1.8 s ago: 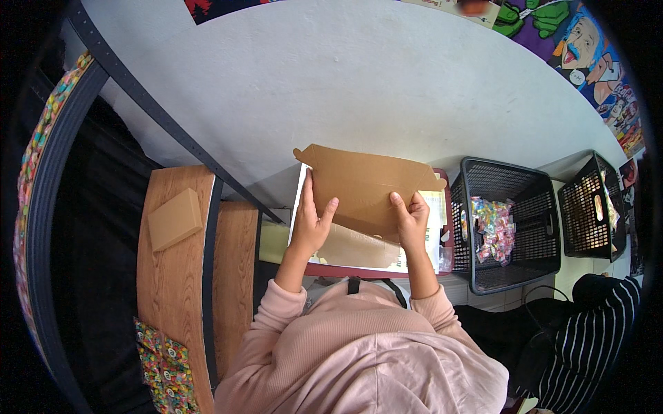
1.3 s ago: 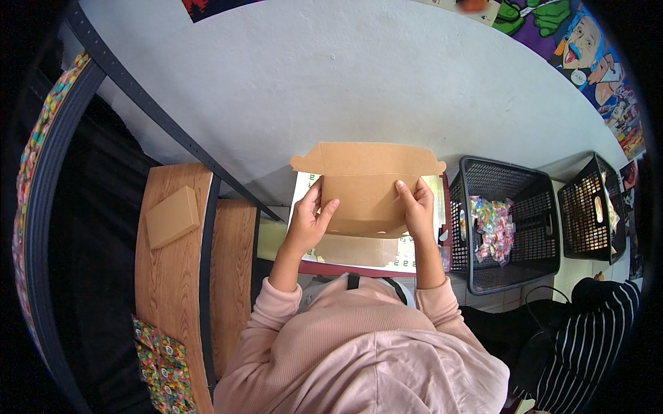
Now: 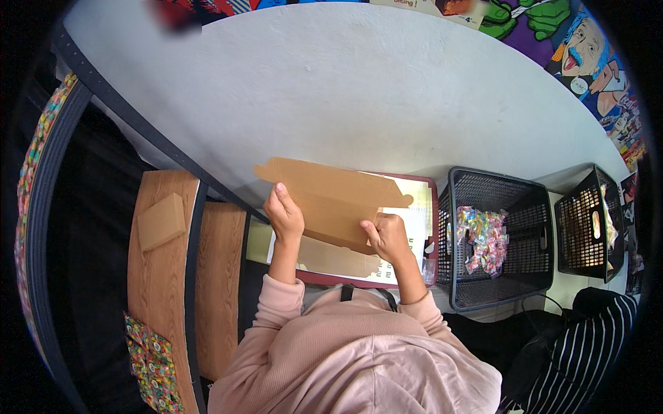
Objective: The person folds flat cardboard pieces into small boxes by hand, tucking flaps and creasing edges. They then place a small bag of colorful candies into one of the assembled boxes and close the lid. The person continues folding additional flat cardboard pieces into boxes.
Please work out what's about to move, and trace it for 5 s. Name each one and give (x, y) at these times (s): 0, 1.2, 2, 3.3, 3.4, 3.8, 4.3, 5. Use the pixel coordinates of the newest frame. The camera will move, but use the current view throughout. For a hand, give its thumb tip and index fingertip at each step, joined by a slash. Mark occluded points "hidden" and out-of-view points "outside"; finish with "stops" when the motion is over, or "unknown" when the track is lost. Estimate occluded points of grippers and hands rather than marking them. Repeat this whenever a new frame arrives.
brown cardboard box blank: (331, 205) (328, 200) (319, 193) (330, 201) (331, 202) (329, 201) (334, 207) (336, 210)
left hand: (281, 184)/(287, 196) (276, 178)/(281, 188) (270, 183)/(277, 186) (301, 205)/(306, 191) (302, 204)/(307, 191) (300, 202)/(305, 188) (303, 200)/(310, 189) (305, 202)/(314, 192)
right hand: (361, 220)/(375, 234) (364, 225)/(368, 227) (358, 205)/(360, 205) (370, 185)/(393, 163) (368, 184)/(392, 164) (376, 183)/(376, 177) (384, 181)/(379, 181) (393, 181)/(386, 179)

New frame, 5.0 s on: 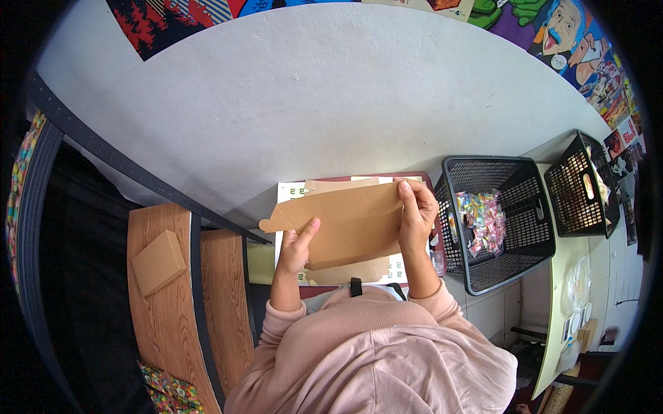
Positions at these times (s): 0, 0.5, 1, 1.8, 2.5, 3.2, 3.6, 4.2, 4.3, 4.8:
brown cardboard box blank: (348, 223) (350, 222) (342, 219) (341, 215) (336, 219) (346, 230) (374, 234) (403, 229) (401, 232) (398, 226)
left hand: (313, 220)/(319, 208) (317, 222)/(320, 206) (314, 212)/(309, 197) (296, 208)/(298, 189) (284, 209)/(295, 203) (288, 214)/(289, 229) (340, 220)/(330, 225) (364, 229)/(358, 230) (358, 230)/(354, 233) (356, 215)/(353, 211)
right hand: (404, 184)/(395, 183) (411, 183)/(399, 182) (384, 185)/(382, 176) (383, 190)/(382, 184) (377, 190)/(375, 182) (402, 201)/(393, 214) (431, 199)/(419, 207) (449, 191)/(438, 200) (444, 194)/(434, 203) (425, 206)/(424, 198)

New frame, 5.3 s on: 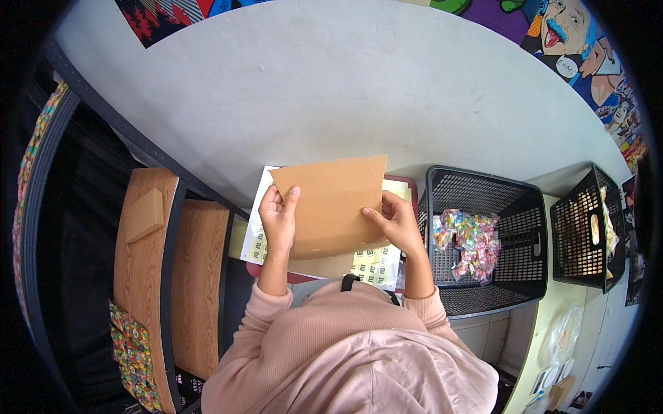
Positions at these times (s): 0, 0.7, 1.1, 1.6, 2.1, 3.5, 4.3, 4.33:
brown cardboard box blank: (334, 204) (345, 195) (341, 196) (346, 197) (346, 199) (349, 210) (346, 215) (345, 216)
left hand: (296, 189)/(294, 180) (305, 199)/(296, 184) (301, 218)/(308, 202) (321, 221)/(310, 196) (320, 225)/(310, 200) (281, 211)/(300, 197) (289, 206)/(304, 205) (288, 207)/(303, 206)
right hand: (367, 207)/(367, 195) (381, 216)/(380, 202) (378, 224)/(385, 225) (411, 194)/(397, 182) (408, 199)/(397, 194) (402, 197)/(397, 207) (396, 201)/(394, 212) (396, 201)/(394, 213)

